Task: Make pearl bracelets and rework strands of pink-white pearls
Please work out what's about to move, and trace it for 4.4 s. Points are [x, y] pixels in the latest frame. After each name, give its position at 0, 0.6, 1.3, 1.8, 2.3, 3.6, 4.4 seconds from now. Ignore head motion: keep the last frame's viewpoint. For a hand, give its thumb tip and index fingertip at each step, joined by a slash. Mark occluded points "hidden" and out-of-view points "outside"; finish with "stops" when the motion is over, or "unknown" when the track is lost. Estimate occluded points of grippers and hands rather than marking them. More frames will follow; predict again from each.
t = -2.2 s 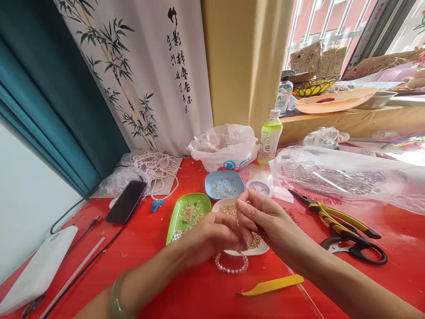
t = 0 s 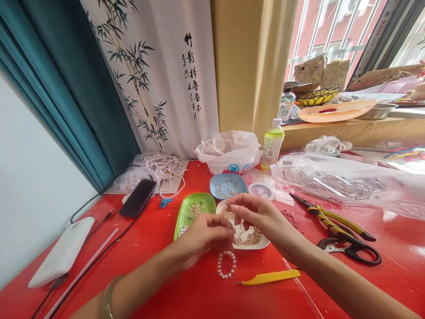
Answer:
pearl bracelet with gold beads: [226, 264] [224, 265] [218, 270] hidden hidden [213, 273] [213, 273]
left hand: [236, 232]/[231, 234] [228, 227]/[229, 226] [225, 242]/[223, 242] [236, 261]/[233, 262] [239, 263]/[235, 265] [205, 218]/[207, 216] [217, 221]/[214, 218]
right hand: [229, 206]/[228, 211] [225, 218]/[225, 228] [245, 223]/[250, 231] [241, 221]/[249, 230] [233, 181]/[235, 188] [237, 190]/[235, 193] [223, 226]/[224, 226]

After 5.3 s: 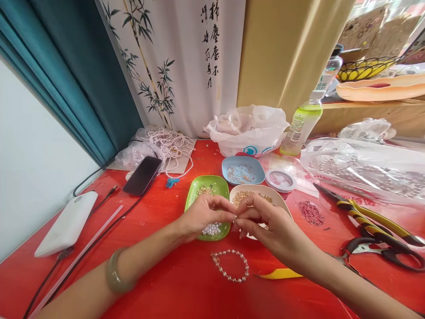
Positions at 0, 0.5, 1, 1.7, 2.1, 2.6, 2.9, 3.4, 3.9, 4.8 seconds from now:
pearl bracelet with gold beads: [230, 265] [230, 265] [230, 265] [225, 264] [233, 256] [243, 256] [239, 271] [210, 265] hidden hidden
left hand: [240, 218]/[236, 214] [238, 218]/[244, 214] [221, 246]/[223, 246] [206, 253]/[208, 259] [226, 241]/[220, 242] [243, 234]/[241, 227] [249, 230]/[244, 229] [250, 226]/[250, 230] [249, 231]/[250, 235] [249, 233]/[251, 235]
right hand: [238, 219]/[240, 219] [249, 220]/[228, 209] [251, 261]/[236, 263] [237, 277]/[231, 287] [238, 287]/[230, 294] [242, 295]/[231, 299] [254, 271]/[255, 276] [261, 241]/[263, 243] [256, 241]/[257, 244] [255, 240]/[255, 244]

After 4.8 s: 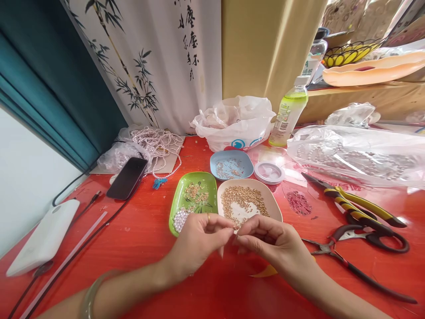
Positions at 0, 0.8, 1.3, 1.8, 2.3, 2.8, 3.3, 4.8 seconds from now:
black-handled needle-nose pliers: [329, 249] [329, 249] [329, 249] [329, 249] [329, 249] [329, 249] [329, 249] [311, 226]
left hand: [233, 229]/[236, 231] [233, 226]/[241, 225] [234, 227]/[242, 228] [235, 231]/[244, 225] [236, 231]/[240, 232] [241, 245]/[250, 242] [242, 249]/[252, 248] [230, 232]/[234, 227]
right hand: [237, 237]/[239, 240] [238, 239]/[239, 243] [237, 238]/[238, 243] [239, 237]/[238, 242] [241, 236]/[238, 225] [239, 245]/[238, 238] [240, 236]/[240, 238] [326, 233]/[299, 220]

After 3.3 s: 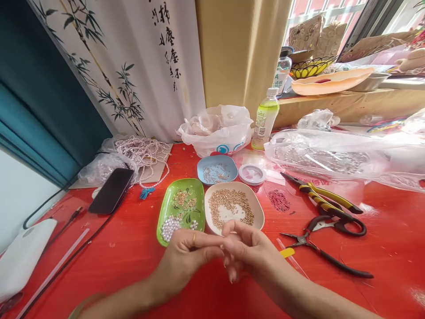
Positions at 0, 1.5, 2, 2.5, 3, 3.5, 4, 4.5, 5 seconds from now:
black-handled needle-nose pliers: [305, 240] [284, 220] [231, 224] [228, 233] [229, 230] [223, 236] [224, 237] [230, 239] [233, 238]
left hand: [224, 249]/[234, 246] [214, 233]/[218, 229] [202, 222]/[208, 217] [202, 225]/[209, 225] [203, 225]/[209, 224] [204, 220]/[209, 215] [204, 221]/[210, 214] [204, 223]/[211, 221] [196, 223]/[207, 224]
right hand: [220, 236]/[223, 238] [295, 224]/[275, 216] [234, 230]/[228, 241] [239, 244]/[223, 253] [242, 234]/[226, 217] [235, 254]/[228, 260] [236, 255]/[229, 256] [237, 249]/[231, 253] [243, 246]/[233, 252]

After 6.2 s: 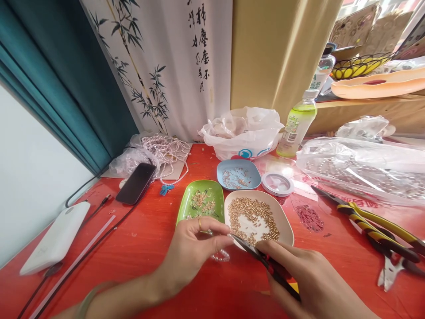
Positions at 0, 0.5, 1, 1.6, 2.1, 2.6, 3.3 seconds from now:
pearl bracelet with gold beads: [220, 256] [214, 262] hidden hidden hidden [218, 264] [224, 252]
left hand: [233, 237]/[233, 234] [228, 238]/[236, 233] [227, 237]/[234, 233] [227, 237]/[234, 234] [233, 242]/[233, 243] [234, 246]/[233, 246] [227, 239]/[237, 238]

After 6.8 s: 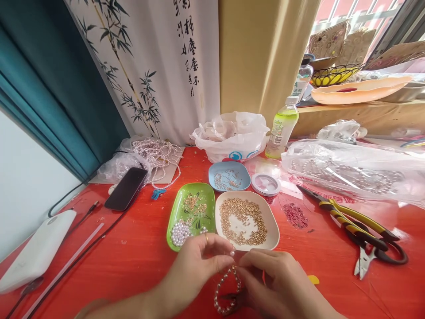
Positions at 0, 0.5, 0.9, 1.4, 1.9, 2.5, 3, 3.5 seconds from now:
pearl bracelet with gold beads: [228, 290] [227, 294] [222, 304] [226, 293] [229, 291] [233, 288] [222, 283] [224, 281]
left hand: [234, 258]/[233, 251] [235, 266]/[242, 260] [245, 296]/[250, 268] [230, 273]/[235, 275] [229, 274]/[236, 277] [229, 274]/[236, 274] [230, 250]/[230, 253] [230, 248]/[232, 256]
right hand: [244, 267]/[242, 285] [252, 272]/[256, 285] [245, 278]/[247, 290] [242, 217]/[244, 228] [232, 172]/[230, 176] [231, 174]/[233, 176] [240, 190]/[239, 193] [245, 253]/[239, 260]

